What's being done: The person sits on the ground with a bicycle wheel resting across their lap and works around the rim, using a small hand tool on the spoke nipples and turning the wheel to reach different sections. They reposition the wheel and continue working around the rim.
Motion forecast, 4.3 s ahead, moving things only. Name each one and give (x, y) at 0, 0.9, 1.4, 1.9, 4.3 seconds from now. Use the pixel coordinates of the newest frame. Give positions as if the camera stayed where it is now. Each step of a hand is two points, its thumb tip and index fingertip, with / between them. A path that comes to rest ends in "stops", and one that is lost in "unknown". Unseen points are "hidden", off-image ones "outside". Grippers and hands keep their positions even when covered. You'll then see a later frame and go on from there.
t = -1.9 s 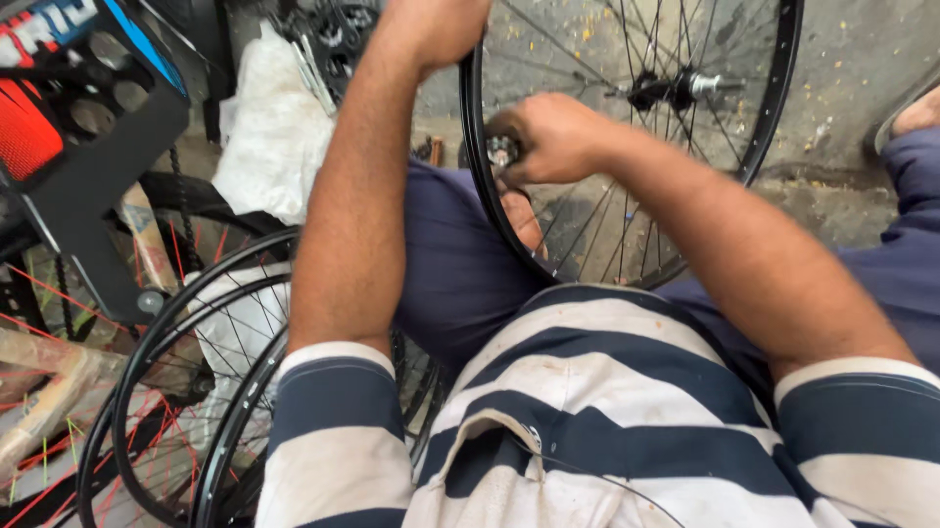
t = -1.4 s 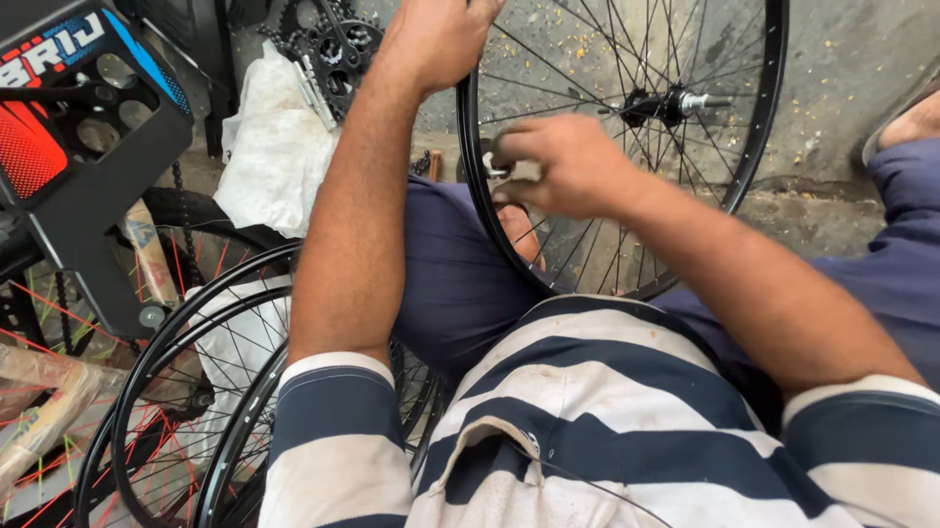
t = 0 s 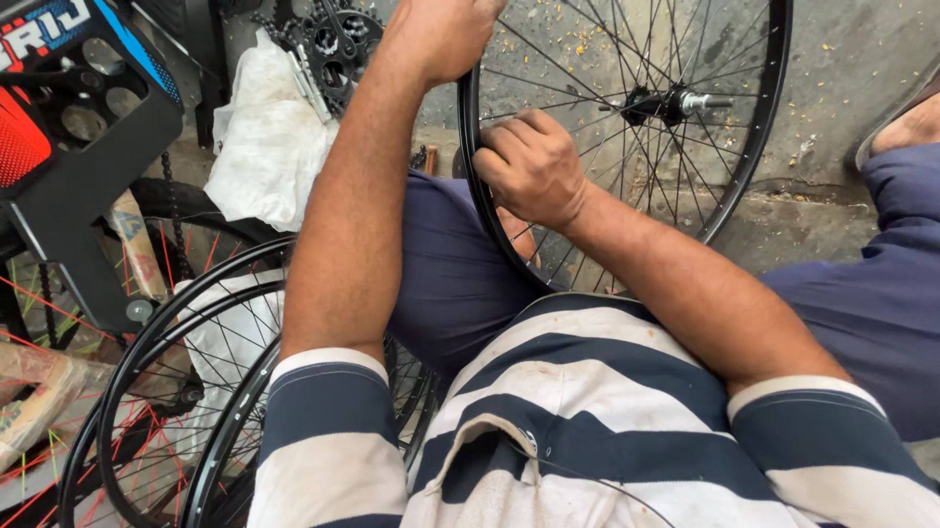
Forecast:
small round metal spoke wrench: hidden (502, 166) (500, 168) (499, 186) (500, 166)
right hand: (489, 169)/(494, 159) (504, 192)/(500, 162) (499, 192)/(482, 157) (499, 178)/(505, 163) (499, 185)/(487, 153)

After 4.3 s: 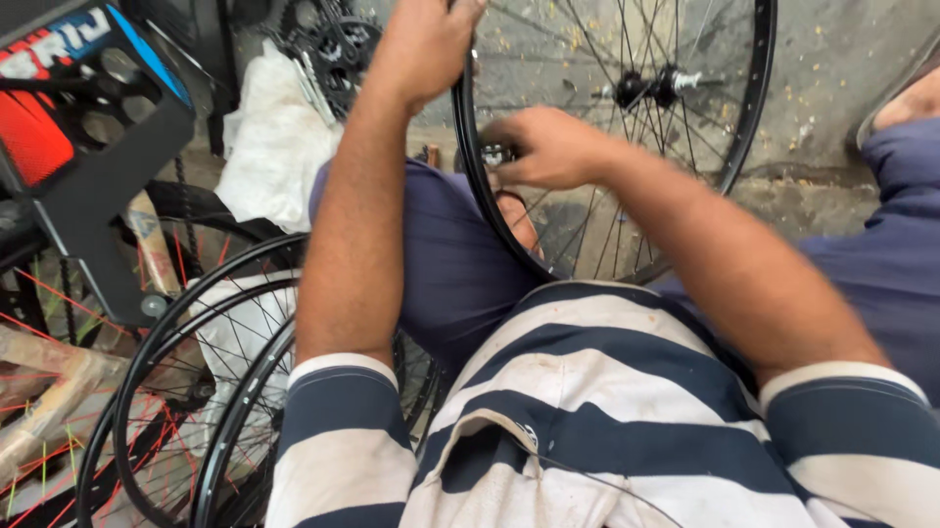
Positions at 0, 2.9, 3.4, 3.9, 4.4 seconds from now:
black spoked bicycle wheel: hidden (771, 30) (797, 69) (780, 17) outside
small round metal spoke wrench: (495, 154) hidden outside (754, 94) (723, 95)

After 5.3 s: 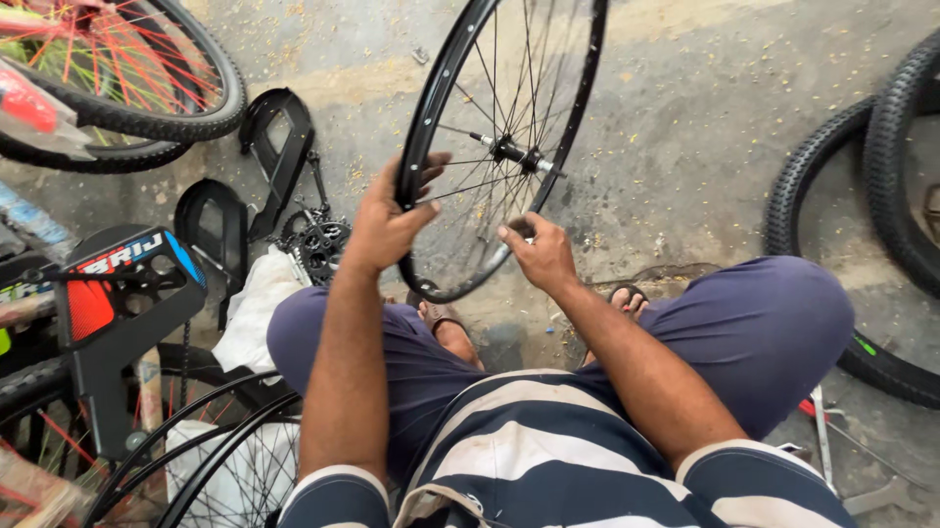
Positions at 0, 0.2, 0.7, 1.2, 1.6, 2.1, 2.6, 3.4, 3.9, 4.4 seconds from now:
black spoked bicycle wheel: (507, 148) (527, 153) (532, 150) (477, 195) (485, 212) (476, 211) (479, 206) (492, 160) (528, 155) (506, 155)
small round metal spoke wrench: (520, 230) (531, 248) (677, 181) (653, 189) (526, 273) (518, 289) (518, 281) (569, 213) (585, 181) (552, 166)
left hand: (440, 200)/(431, 157) (429, 164)/(414, 157) (394, 130)/(389, 117) (445, 148)/(417, 119) (465, 191)/(439, 135) (417, 178)/(398, 142) (435, 163)/(418, 140) (499, 264)/(457, 199) (505, 268)/(481, 201) (493, 273)/(470, 213)
right hand: (500, 230)/(511, 230) (507, 239)/(514, 233) (639, 159)/(662, 144) (613, 204)/(613, 193) (507, 264)/(514, 277) (501, 295)/(510, 288) (500, 287)/(511, 283) (555, 211)/(564, 200) (568, 175)/(581, 178) (534, 164)/(542, 162)

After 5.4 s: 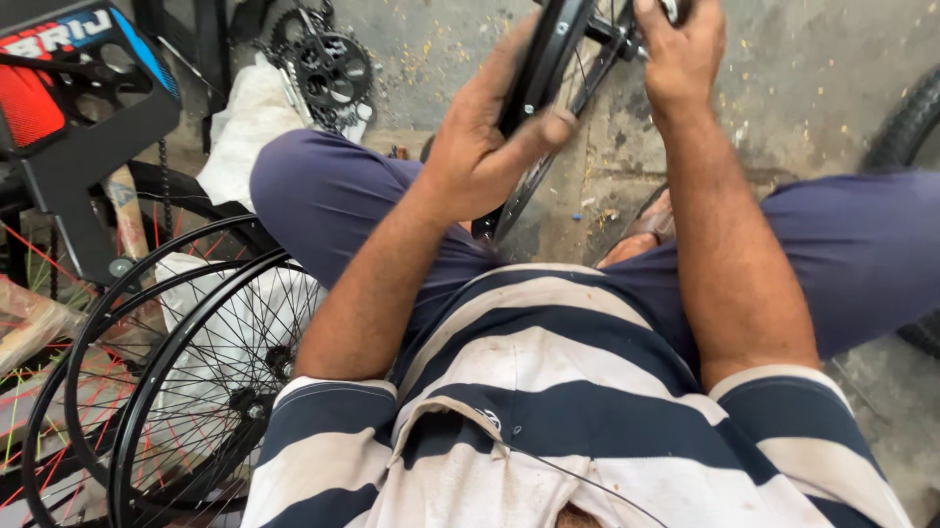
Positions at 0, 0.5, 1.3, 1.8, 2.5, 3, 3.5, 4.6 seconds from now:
black spoked bicycle wheel: (566, 59) (574, 13) outside outside outside outside outside outside
small round metal spoke wrench: (671, 9) (614, 5) (566, 59) (538, 90) (496, 60) (491, 76) (502, 80) hidden
left hand: (568, 122)/(541, 23) (511, 153)/(493, 50) (543, 131)/outside (543, 137)/outside (521, 132)/outside (519, 141)/(433, 1) (530, 141)/outside (528, 136)/outside
right hand: (645, 0)/(656, 7) (610, 27)/(627, 4) (519, 108)/(489, 48) (538, 94)/(520, 58) (494, 102)/(504, 60) (494, 102)/(497, 64) (489, 103)/(492, 63) (480, 110)/(479, 56)

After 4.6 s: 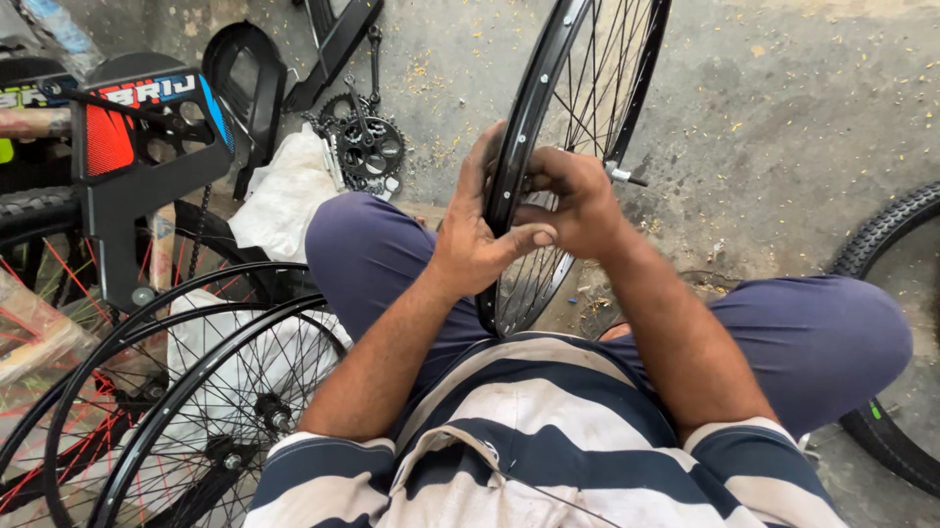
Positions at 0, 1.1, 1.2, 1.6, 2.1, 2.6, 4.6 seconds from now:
black spoked bicycle wheel: (576, 132) (589, 136) (590, 136) (594, 130) (539, 147) (440, 36) (476, 60)
small round metal spoke wrench: hidden hidden hidden hidden (676, 132) (669, 151) hidden
black spoked bicycle wheel: (228, 452) (228, 452) (228, 452) (228, 452) (228, 452) (228, 452) outside
left hand: (548, 237)/(491, 126) (561, 242)/(522, 141) (562, 244)/(528, 142) (565, 242)/(529, 146) (484, 165)/(464, 87) (342, 77)/(320, 79) (267, 461)/(209, 444)
right hand: (511, 212)/(513, 172) (588, 95)/(571, 68) (589, 111)/(574, 73) (580, 111)/(600, 100) (693, 132)/(696, 133) (672, 160)/(678, 157) unknown

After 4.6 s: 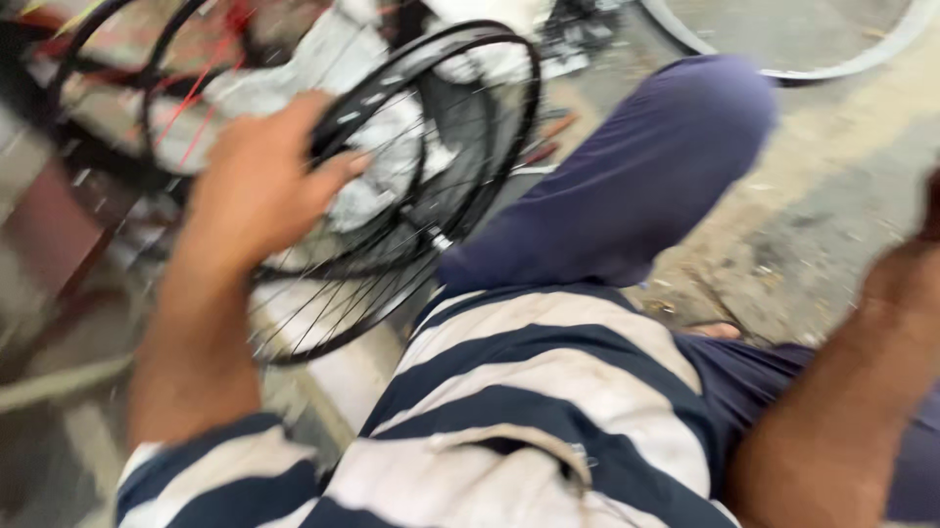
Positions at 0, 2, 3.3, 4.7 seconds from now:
small round metal spoke wrench: hidden hidden (853, 130) (627, 139)
black spoked bicycle wheel: (404, 213) hidden (939, 147) (782, 159)

